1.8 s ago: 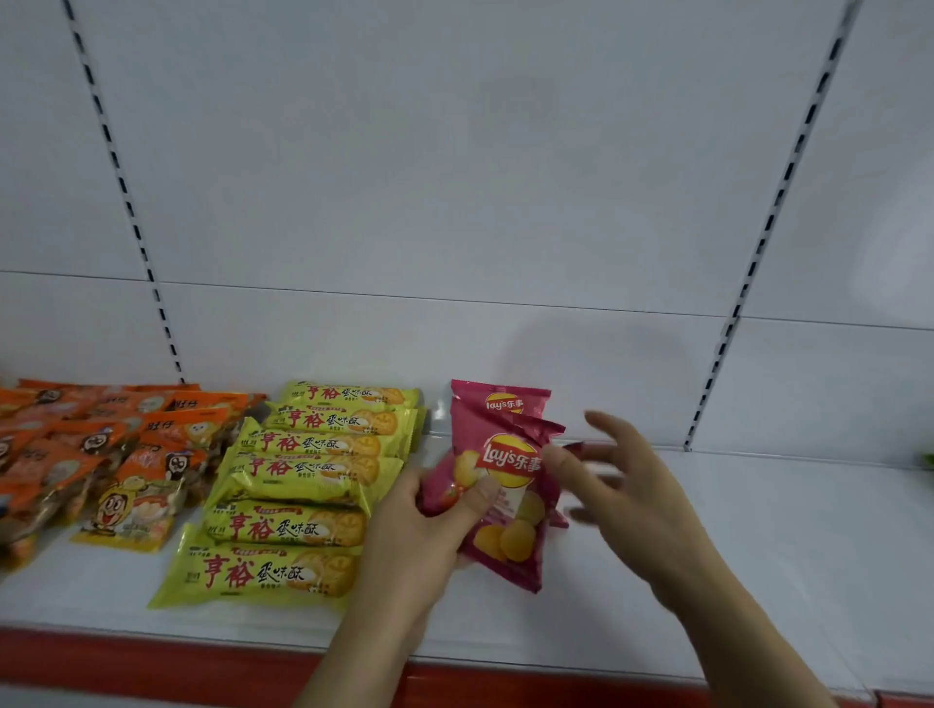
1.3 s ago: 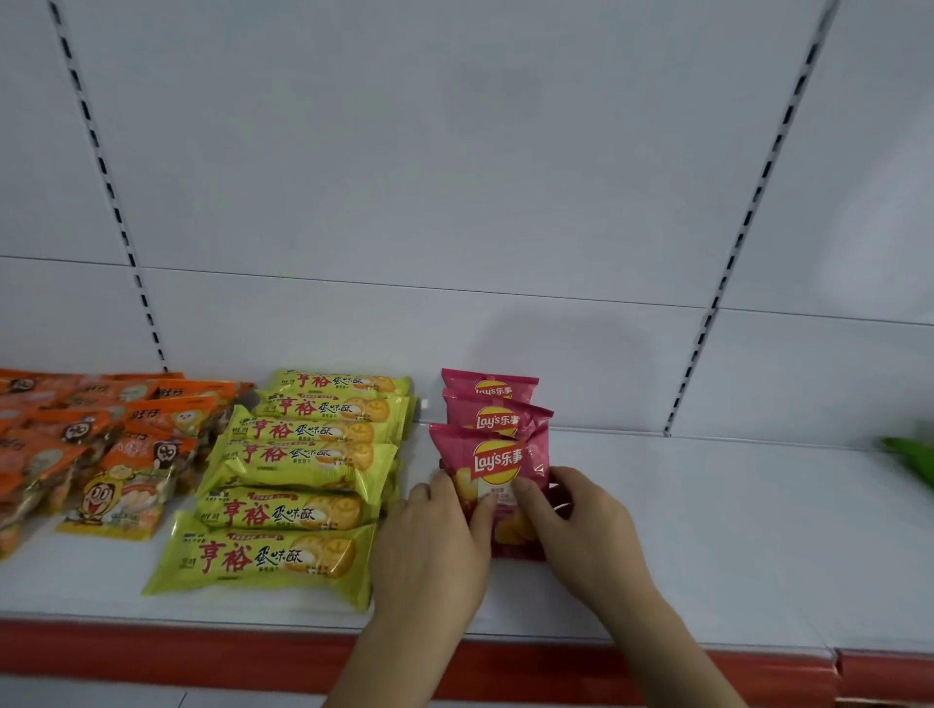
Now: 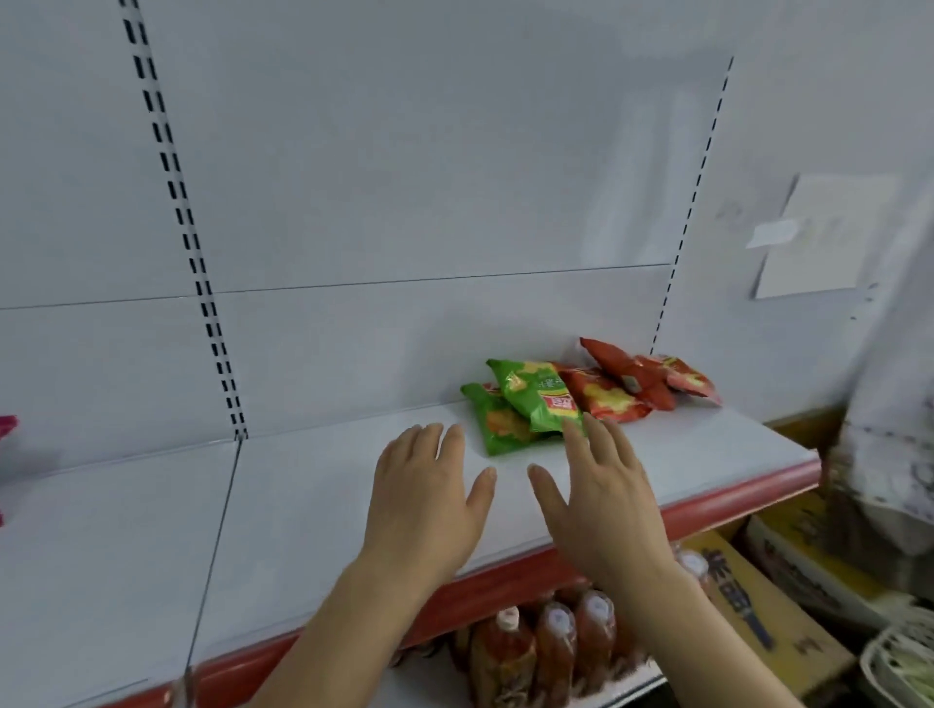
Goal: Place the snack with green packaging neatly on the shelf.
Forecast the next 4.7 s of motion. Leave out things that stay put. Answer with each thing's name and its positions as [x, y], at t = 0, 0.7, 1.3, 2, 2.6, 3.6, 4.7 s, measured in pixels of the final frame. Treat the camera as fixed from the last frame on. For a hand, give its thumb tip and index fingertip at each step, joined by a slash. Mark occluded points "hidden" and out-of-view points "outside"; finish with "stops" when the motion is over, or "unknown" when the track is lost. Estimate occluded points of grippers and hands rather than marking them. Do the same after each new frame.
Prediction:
green chip bag: [534, 393] [531, 391] [541, 401] [288, 467] [171, 411] [135, 440] [135, 440]
green chip bag: [499, 420] [510, 407] [473, 422] [178, 518] outside outside [69, 487]
left hand: [489, 462]/[457, 419] [514, 387]/[516, 402] [455, 395]/[457, 390] [240, 472]/[207, 456] outside outside [53, 550]/[59, 483]
right hand: [534, 458]/[570, 405] [562, 441]/[552, 406] [580, 402]/[562, 392] [289, 478]/[282, 501] [166, 416]/[156, 408] outside [76, 488]/[150, 486]

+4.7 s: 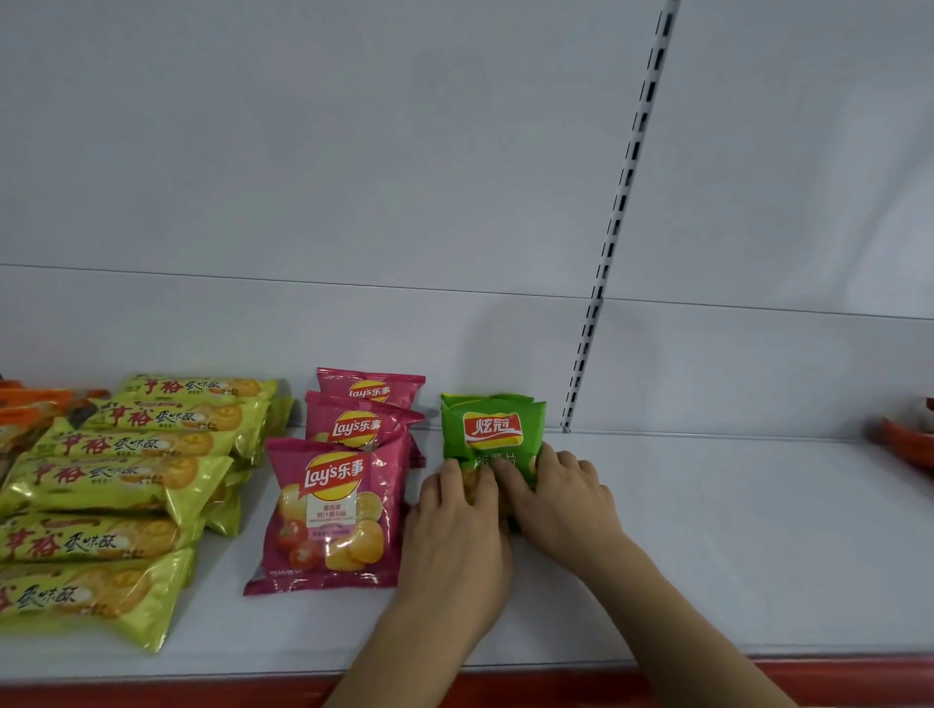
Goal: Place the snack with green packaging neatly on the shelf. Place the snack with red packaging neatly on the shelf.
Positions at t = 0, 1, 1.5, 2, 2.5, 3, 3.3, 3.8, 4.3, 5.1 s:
green chip bag: [492, 455] [467, 468] stops
red chip bag: outside outside outside outside outside outside outside outside [621, 433] [618, 436]
red chip bag: outside outside outside outside outside outside outside [898, 517] [622, 500] [587, 475]
red chip bag: [908, 444] [908, 444] [908, 444] [900, 483] [899, 496] outside [899, 449] [731, 583] [570, 580] [553, 569]
left hand: [502, 511]/[491, 451] outside/[883, 445] outside outside/[933, 441] outside outside outside outside/[852, 487] [579, 468]/[581, 482] [545, 432]/[550, 450]
right hand: [498, 458]/[528, 467] outside outside outside outside outside outside outside [643, 438]/[640, 450] [631, 428]/[650, 444]

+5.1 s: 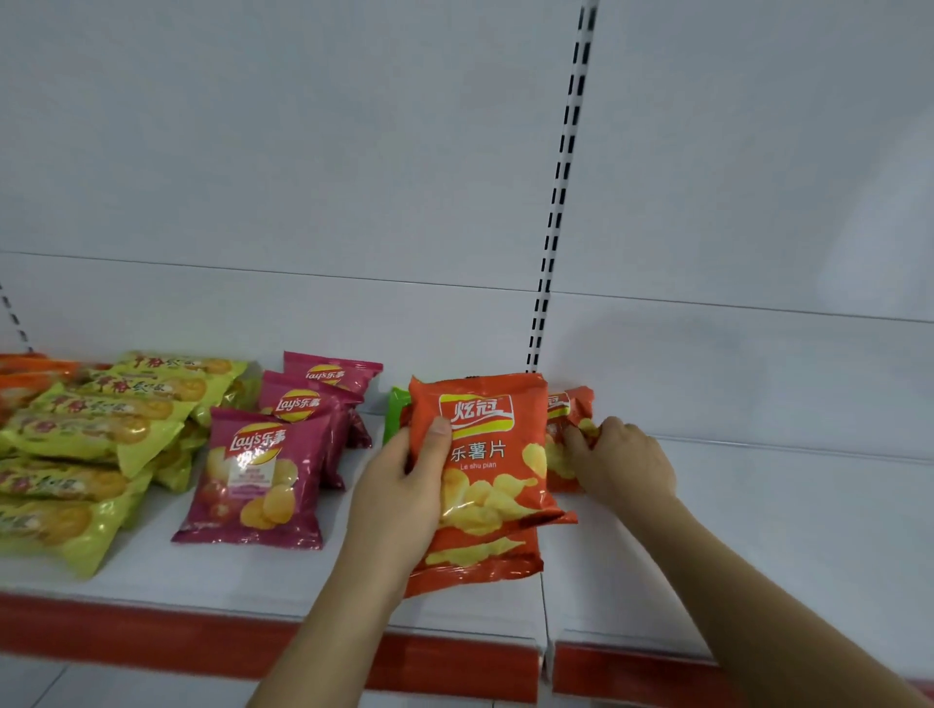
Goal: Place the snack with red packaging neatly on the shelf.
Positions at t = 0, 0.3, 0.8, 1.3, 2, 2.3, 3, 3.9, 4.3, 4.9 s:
red chip bag: [566, 431] [589, 429] [587, 437] [593, 413] [614, 435] [614, 435] [614, 435] [614, 435] [614, 435] [586, 417]
red chip bag: [483, 455] [516, 450] [514, 456] [528, 461] [592, 462] [627, 456] [564, 461] [560, 427] stops
red chip bag: [474, 552] [504, 550] [506, 553] [516, 560] [542, 532] [502, 499] [502, 521] [600, 510] [571, 512] [578, 517]
left hand: [441, 411]/[456, 431] [475, 404]/[489, 428] [474, 410]/[487, 428] [485, 415]/[498, 431] [548, 417]/[534, 433] [475, 453]/[485, 444] [469, 472]/[481, 463] [544, 479]/[541, 447] [568, 507]/[542, 444] [578, 552]/[567, 497]
right hand: [575, 422]/[601, 441] [597, 427]/[606, 432] [569, 440]/[599, 444] [585, 427]/[610, 435] [609, 432]/[608, 461] [645, 430]/[643, 450] [568, 436]/[596, 455] [626, 490]/[649, 525] [581, 501]/[608, 512] [581, 383]/[600, 416]

